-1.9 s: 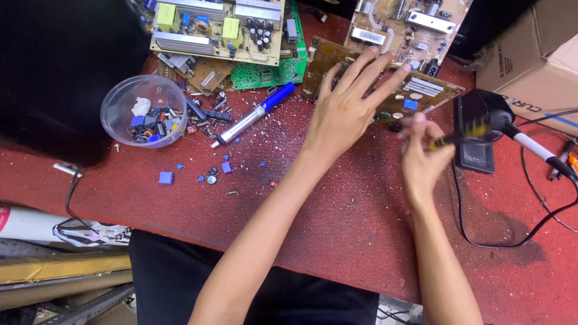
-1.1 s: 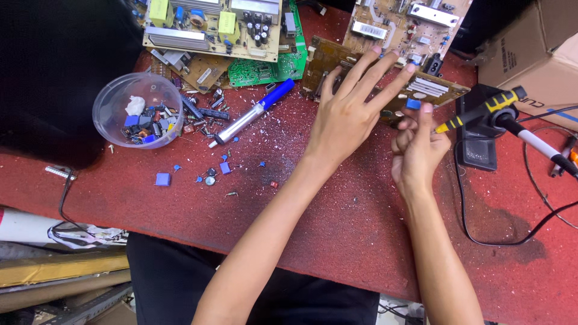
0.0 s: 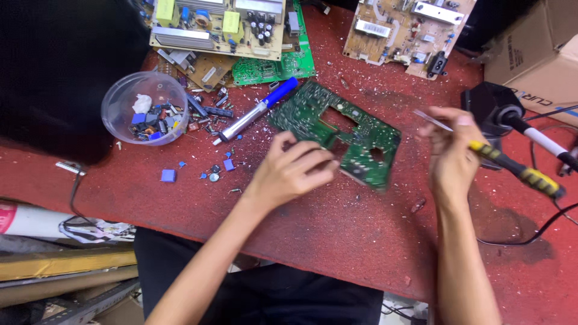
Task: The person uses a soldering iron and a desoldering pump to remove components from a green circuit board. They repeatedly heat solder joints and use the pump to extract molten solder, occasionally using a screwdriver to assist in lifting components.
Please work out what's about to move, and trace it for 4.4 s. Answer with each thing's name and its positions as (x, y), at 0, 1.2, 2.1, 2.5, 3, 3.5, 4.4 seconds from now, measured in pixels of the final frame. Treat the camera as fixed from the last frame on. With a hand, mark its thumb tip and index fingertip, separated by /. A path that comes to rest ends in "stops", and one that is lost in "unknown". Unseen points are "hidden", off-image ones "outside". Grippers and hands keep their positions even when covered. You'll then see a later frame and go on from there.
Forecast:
yellow and black screwdriver: (479, 148) (412, 144) (407, 151) (419, 146) (410, 148) (410, 137) (402, 118)
left hand: (333, 160)/(332, 167) (320, 165)/(319, 166) (318, 159)/(319, 164) (312, 158)/(320, 162) (315, 158)/(320, 163) (313, 158)/(320, 164) (319, 175)/(337, 175)
right hand: (463, 116)/(437, 113) (370, 154)/(370, 150) (369, 157)/(369, 153) (382, 159)/(383, 155) (373, 160)/(375, 155) (374, 154)/(376, 151) (514, 135)/(560, 130)

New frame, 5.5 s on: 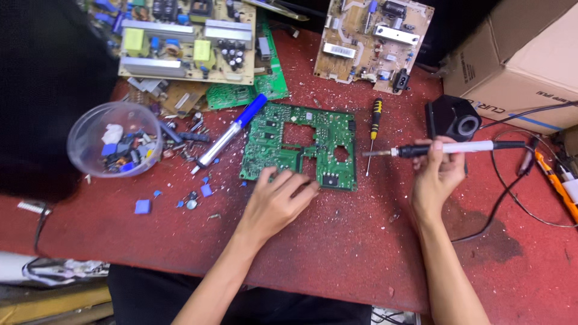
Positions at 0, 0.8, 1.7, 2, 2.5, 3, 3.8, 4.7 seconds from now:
white and black soldering iron: (447, 148) (435, 151) (424, 153) (422, 158) (422, 151) (426, 149) (418, 149) (422, 153)
left hand: (312, 191)/(315, 188) (305, 177)/(298, 176) (297, 167)/(289, 168) (296, 169)/(287, 167) (296, 173)/(288, 169) (295, 173)/(288, 169) (299, 182)/(293, 173) (298, 181)/(292, 174)
right hand: (440, 141)/(440, 140) (427, 145)/(427, 148) (416, 148)/(419, 149) (412, 152)/(420, 152) (413, 144)/(417, 147) (416, 143)/(416, 147) (407, 144)/(413, 145) (415, 148)/(415, 147)

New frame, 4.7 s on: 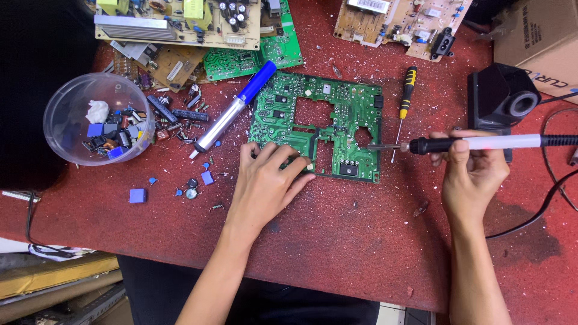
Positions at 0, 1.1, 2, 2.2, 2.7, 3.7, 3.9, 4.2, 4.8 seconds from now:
white and black soldering iron: (468, 144) (470, 152) (472, 153) (470, 153) (460, 164) (472, 160) (466, 156) (471, 151) (473, 150)
left hand: (313, 173)/(305, 165) (313, 174)/(306, 166) (312, 173)/(305, 165) (313, 173)/(306, 165) (312, 172)/(307, 164) (308, 177)/(305, 167) (309, 179)/(304, 168) (309, 175)/(306, 161) (268, 107)/(247, 81)
right hand: (460, 137)/(458, 135) (464, 142)/(462, 145) (473, 143)/(469, 145) (469, 143)/(467, 146) (443, 154)/(447, 157) (461, 155)/(461, 147) (449, 147)/(454, 144) (461, 142)/(460, 140) (466, 139)/(462, 139)

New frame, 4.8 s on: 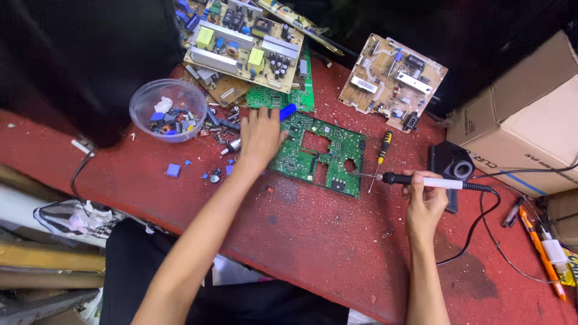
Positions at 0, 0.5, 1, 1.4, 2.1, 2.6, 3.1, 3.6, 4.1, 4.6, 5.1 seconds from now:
white and black soldering iron: (423, 181) (425, 182) (415, 182) (414, 183) (415, 180) (419, 179) (413, 181) (425, 182) (417, 179) (408, 166) (399, 151)
blue and silver desoldering pump: (262, 128) (273, 110) (306, 117) (305, 121) (243, 94) (265, 102) (267, 90) (308, 113) (318, 126) (318, 127) (309, 118)
left hand: (286, 132)/(276, 111) (289, 108)/(285, 87) (301, 106)/(306, 94) (317, 118)/(306, 95) (215, 61)/(239, 97) (267, 85)/(253, 84) (274, 89)/(266, 72) (313, 117)/(311, 97) (322, 131)/(321, 116) (322, 130)/(321, 114) (313, 121)/(312, 102)
right hand: (418, 173)/(416, 174) (414, 178)/(421, 173) (403, 176)/(411, 173) (402, 174)/(412, 177) (404, 175)/(416, 174) (411, 171)/(420, 172) (406, 173)/(415, 176) (421, 174)/(427, 178) (412, 172)/(418, 176) (396, 162)/(405, 161) (381, 155)/(401, 145)

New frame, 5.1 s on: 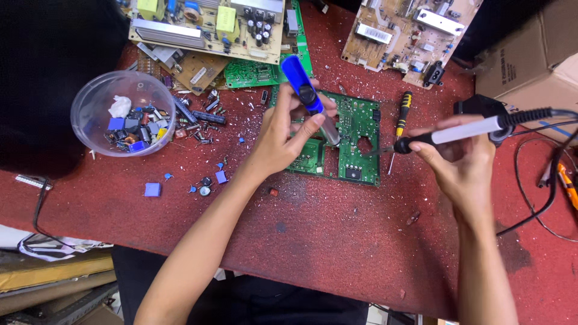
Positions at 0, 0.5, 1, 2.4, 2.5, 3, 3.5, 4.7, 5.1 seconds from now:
white and black soldering iron: (438, 137) (456, 155) (454, 160) (455, 161) (454, 157) (456, 157) (452, 152) stops
blue and silver desoldering pump: (313, 106) (324, 114) (335, 123) (339, 124) (338, 123) (338, 124) (308, 97) (321, 112) (322, 110)
left hand: (322, 114)/(316, 85) (330, 123)/(326, 98) (341, 135)/(339, 107) (344, 135)/(341, 109) (344, 135)/(340, 107) (344, 137)/(340, 109) (315, 106)/(305, 75) (330, 122)/(321, 92) (329, 122)/(321, 93)
right hand: (413, 144)/(441, 129) (444, 150)/(452, 150) (441, 155)/(453, 154) (442, 154)/(455, 156) (443, 151)/(450, 152) (448, 149)/(452, 152) (439, 146)/(450, 147) (450, 147)/(455, 149) (447, 146)/(452, 148)

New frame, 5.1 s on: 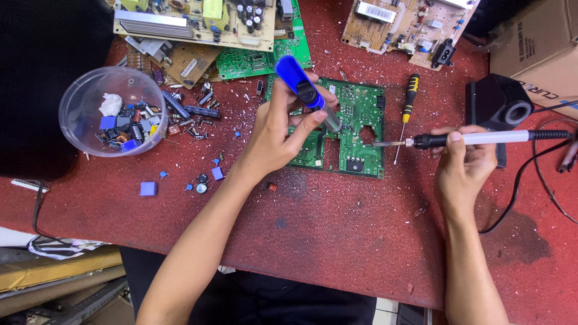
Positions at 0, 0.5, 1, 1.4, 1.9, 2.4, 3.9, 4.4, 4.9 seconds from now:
white and black soldering iron: (465, 138) (463, 136) (464, 139) (463, 138) (486, 140) (482, 140) (462, 146) stops
blue and silver desoldering pump: (314, 99) (303, 90) (313, 98) (320, 103) (343, 122) (382, 143) (306, 92) stops
left hand: (323, 112)/(313, 80) (315, 101)/(303, 68) (322, 108)/(312, 78) (328, 113)/(319, 81) (349, 135)/(345, 107) (383, 162)/(384, 130) (324, 106)/(309, 77) (316, 98)/(303, 67) (314, 95)/(300, 59)
right hand: (456, 132)/(462, 134) (452, 131)/(459, 132) (454, 132)/(461, 132) (453, 132)/(461, 132) (479, 132)/(488, 133) (474, 133)/(484, 133) (450, 140)/(462, 142) (439, 135)/(453, 135) (436, 141)/(452, 137)

